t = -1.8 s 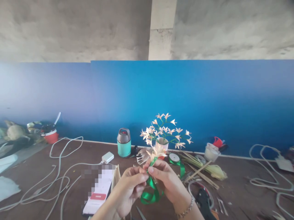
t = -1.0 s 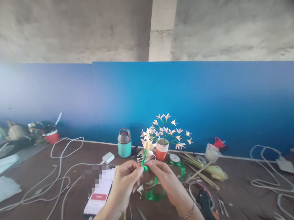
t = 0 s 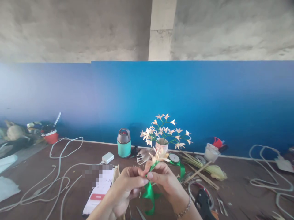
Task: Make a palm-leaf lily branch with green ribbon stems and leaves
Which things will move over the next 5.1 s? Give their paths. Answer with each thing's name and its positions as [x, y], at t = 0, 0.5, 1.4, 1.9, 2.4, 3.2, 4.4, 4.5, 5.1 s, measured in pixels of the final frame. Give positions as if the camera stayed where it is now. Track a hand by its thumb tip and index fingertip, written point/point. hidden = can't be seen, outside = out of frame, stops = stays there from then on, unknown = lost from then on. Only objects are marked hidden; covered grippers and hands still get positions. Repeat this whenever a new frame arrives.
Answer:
palm-leaf lily sprig: [156, 162] [157, 160] [158, 163] [156, 162] [156, 162] [153, 162] [145, 154] [144, 153] [143, 151]
green ribbon strip: [150, 193] [149, 193] [151, 201] [152, 197] [151, 197] [149, 189] [152, 190] [151, 191] [158, 192]
left hand: [149, 179]/[144, 181] [149, 177]/[145, 180] [148, 184]/[144, 183] [149, 181]/[143, 181] [149, 180]/[142, 180] [143, 174]/[142, 179] [148, 171]/[143, 178] [146, 169]/[141, 176] [145, 169]/[140, 173]
right hand: [149, 175]/[146, 173] [147, 172]/[151, 175] [151, 177]/[148, 176] [149, 175]/[147, 176] [147, 175]/[147, 175] [143, 169]/[147, 172] [147, 164]/[146, 172] [147, 164]/[145, 174] [148, 167]/[144, 169]

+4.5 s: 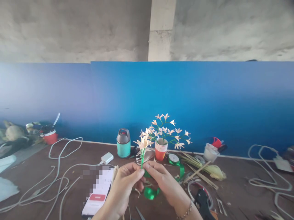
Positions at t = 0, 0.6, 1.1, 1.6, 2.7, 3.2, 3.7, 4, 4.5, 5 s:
palm-leaf lily sprig: [143, 153] [142, 151] [149, 156] [148, 151] [130, 145] [149, 175] [153, 181] [151, 182] [142, 177] [145, 179]
green ribbon strip: [150, 191] [157, 191] [149, 192] [151, 185] [150, 170] [149, 212] outside outside outside outside
left hand: [145, 169]/[140, 176] [144, 169]/[139, 174] [150, 174]/[146, 182] [143, 168]/[142, 174] [133, 159]/[132, 162] [146, 192]/[146, 193] [152, 203]/[147, 206] [151, 202]/[144, 203] [147, 197]/[144, 198] [149, 200]/[145, 202]
right hand: [146, 164]/[145, 174] [147, 167]/[143, 169] [146, 168]/[151, 175] [147, 163]/[146, 169] [153, 173]/[159, 176] [153, 188]/[148, 188] [150, 197]/[152, 202] [150, 196]/[151, 202] [147, 199]/[153, 206] [149, 202]/[154, 208]

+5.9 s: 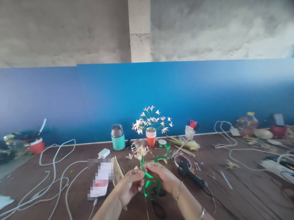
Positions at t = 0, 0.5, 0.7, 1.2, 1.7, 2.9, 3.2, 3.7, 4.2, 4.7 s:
palm-leaf lily sprig: [142, 159] [146, 160] [145, 160] [141, 157] [137, 155] [147, 161] [147, 161] [139, 156] [140, 156] [147, 160]
green ribbon strip: [149, 183] [150, 187] [152, 187] [147, 185] [150, 187] [153, 187] [153, 187] [148, 185] [147, 182] [153, 184]
left hand: [145, 174]/[142, 177] [149, 178]/[143, 183] [148, 178]/[142, 182] [145, 173]/[140, 176] [143, 169]/[140, 173] [148, 178]/[145, 181] [148, 178]/[144, 179] [143, 169]/[139, 173] [144, 170]/[140, 173] [148, 176]/[144, 179]
right hand: [147, 167]/[145, 172] [145, 171]/[147, 176] [144, 170]/[148, 174] [143, 167]/[146, 175] [144, 171]/[150, 175] [144, 170]/[150, 174] [144, 168]/[148, 174] [144, 170]/[151, 175] [146, 167]/[146, 172] [146, 170]/[148, 173]

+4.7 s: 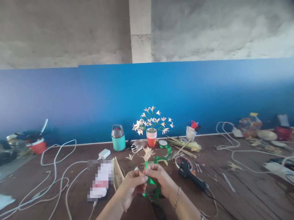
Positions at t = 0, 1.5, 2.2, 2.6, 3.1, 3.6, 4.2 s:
palm-leaf lily sprig: [147, 161] [145, 161] [149, 159] [147, 159] [141, 156] [144, 158] [148, 159]
green ribbon strip: [153, 185] [150, 185] [149, 187] [151, 187] [146, 185] [146, 183] [150, 186]
left hand: [148, 177]/[143, 180] [147, 174]/[143, 179] [147, 174]/[143, 177] [147, 175]/[143, 180] [142, 168]/[140, 173] [143, 171]/[141, 173] [148, 176]/[142, 179]
right hand: [146, 171]/[148, 175] [146, 171]/[145, 173] [144, 168]/[149, 172] [143, 168]/[149, 173] [143, 170]/[149, 176] [145, 168]/[144, 170] [145, 170]/[150, 174]

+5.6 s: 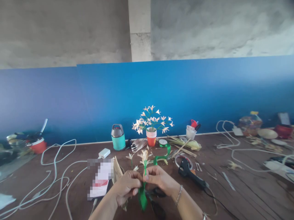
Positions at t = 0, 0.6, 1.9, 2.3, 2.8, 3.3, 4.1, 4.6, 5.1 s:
green ribbon strip: [143, 197] [140, 199] [148, 203] [148, 202] [149, 195] [147, 196] [149, 195] [146, 196] [146, 196]
left hand: [141, 186]/[144, 185] [143, 184]/[145, 188] [145, 192]/[144, 189] [147, 191]/[147, 191] [147, 182]/[143, 184] [148, 182]/[143, 185] [146, 182]/[143, 185] [146, 180]/[144, 184] [146, 181]/[144, 182]

